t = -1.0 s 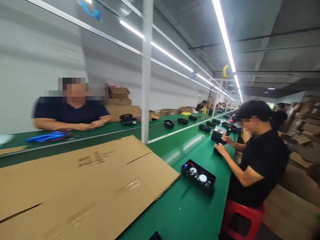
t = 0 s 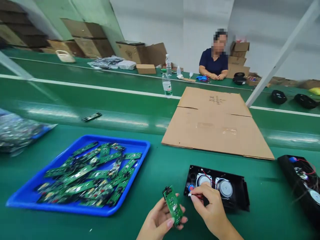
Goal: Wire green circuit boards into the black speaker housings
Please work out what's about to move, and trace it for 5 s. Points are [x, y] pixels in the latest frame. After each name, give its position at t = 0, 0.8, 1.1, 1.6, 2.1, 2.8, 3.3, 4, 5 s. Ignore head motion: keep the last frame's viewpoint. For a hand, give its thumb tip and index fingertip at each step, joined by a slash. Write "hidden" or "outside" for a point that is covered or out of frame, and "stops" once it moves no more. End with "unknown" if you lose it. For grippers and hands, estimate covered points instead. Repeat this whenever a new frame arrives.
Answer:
green circuit board: [173, 205] [182, 203] [183, 200] [183, 203] [184, 203] [183, 207] [195, 202] [203, 190] [201, 193]
left hand: [175, 217]/[178, 195] [185, 212]/[188, 192] [185, 208]/[189, 190] [185, 209]/[190, 196] [184, 216]/[185, 206] [186, 218]/[188, 209] [201, 206]/[200, 195] [207, 198]/[207, 186] [202, 196]/[210, 191]
right hand: [193, 195]/[190, 198] [192, 200]/[185, 206] [192, 200]/[186, 207] [193, 200]/[187, 209] [192, 209]/[185, 208] [213, 195]/[205, 190] [215, 195]/[211, 200] [214, 194]/[209, 197] [211, 192]/[205, 192]

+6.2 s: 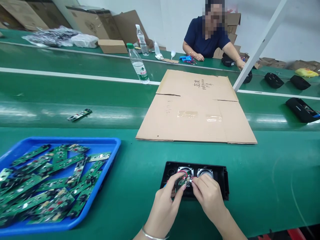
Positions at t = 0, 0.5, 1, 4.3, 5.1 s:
left hand: [184, 185]/[187, 175] [182, 186]/[188, 177] [184, 187]/[189, 183] unknown
right hand: [194, 183]/[190, 185] [192, 183]/[190, 188] [191, 183]/[187, 178] [199, 142]/[199, 137] [203, 136]/[206, 130]

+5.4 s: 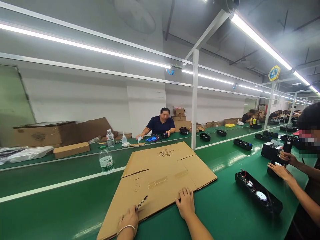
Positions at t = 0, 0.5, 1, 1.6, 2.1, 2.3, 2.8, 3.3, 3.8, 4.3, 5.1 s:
green circuit board: [142, 203] [136, 200] [135, 197] [132, 206] [130, 206] [131, 206] [130, 206] [132, 205] stops
left hand: [140, 210]/[139, 210] [138, 209]/[137, 206] [138, 205]/[136, 204] [133, 211]/[134, 205] [131, 211]/[134, 208] [131, 209]/[135, 209] [131, 208]/[134, 211] stops
right hand: [177, 198]/[178, 192] [184, 189]/[183, 188] [185, 183]/[186, 186] [191, 180]/[191, 184] [196, 182]/[194, 180] [198, 182]/[196, 179] [198, 185]/[194, 186] [196, 185]/[193, 187] [205, 180]/[202, 182] [198, 184]/[195, 186] [200, 183]/[196, 183]

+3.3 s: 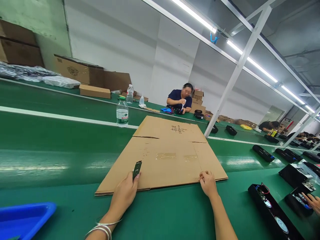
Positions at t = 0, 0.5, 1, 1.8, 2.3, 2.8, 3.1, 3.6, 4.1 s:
black speaker housing: [178, 111] [178, 111] [178, 111] [178, 111] [178, 111] [178, 111] [178, 111] [178, 111] [178, 128]
right hand: [203, 178]/[199, 179] [213, 177]/[209, 177] [205, 178]/[201, 178] [207, 178]/[203, 176] [207, 179]/[203, 178] [204, 178]/[200, 177] [204, 179]/[201, 178] [182, 149]/[183, 147] [181, 131]/[179, 132]

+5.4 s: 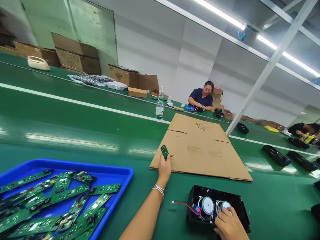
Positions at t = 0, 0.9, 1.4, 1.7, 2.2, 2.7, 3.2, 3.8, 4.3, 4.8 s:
green circuit board: [165, 153] [169, 190] [169, 212] [170, 215] [172, 212] [171, 217] [190, 224] [205, 201] [207, 207] [207, 208]
left hand: [170, 153]/[169, 151] [168, 196]/[173, 185] [174, 216]/[170, 208] [175, 205]/[166, 215] [176, 209]/[169, 216] [176, 225]/[175, 212] [193, 220]/[190, 214] [209, 203]/[203, 197] [210, 208]/[206, 203] [210, 211]/[209, 205]
right hand: [214, 222]/[217, 225] [188, 192]/[185, 193] [182, 209]/[177, 214] [179, 215]/[174, 216] [180, 210]/[176, 211] [179, 216]/[173, 215] [221, 202]/[217, 203] [216, 225]/[213, 221] [223, 206]/[220, 205] [216, 210]/[213, 213]

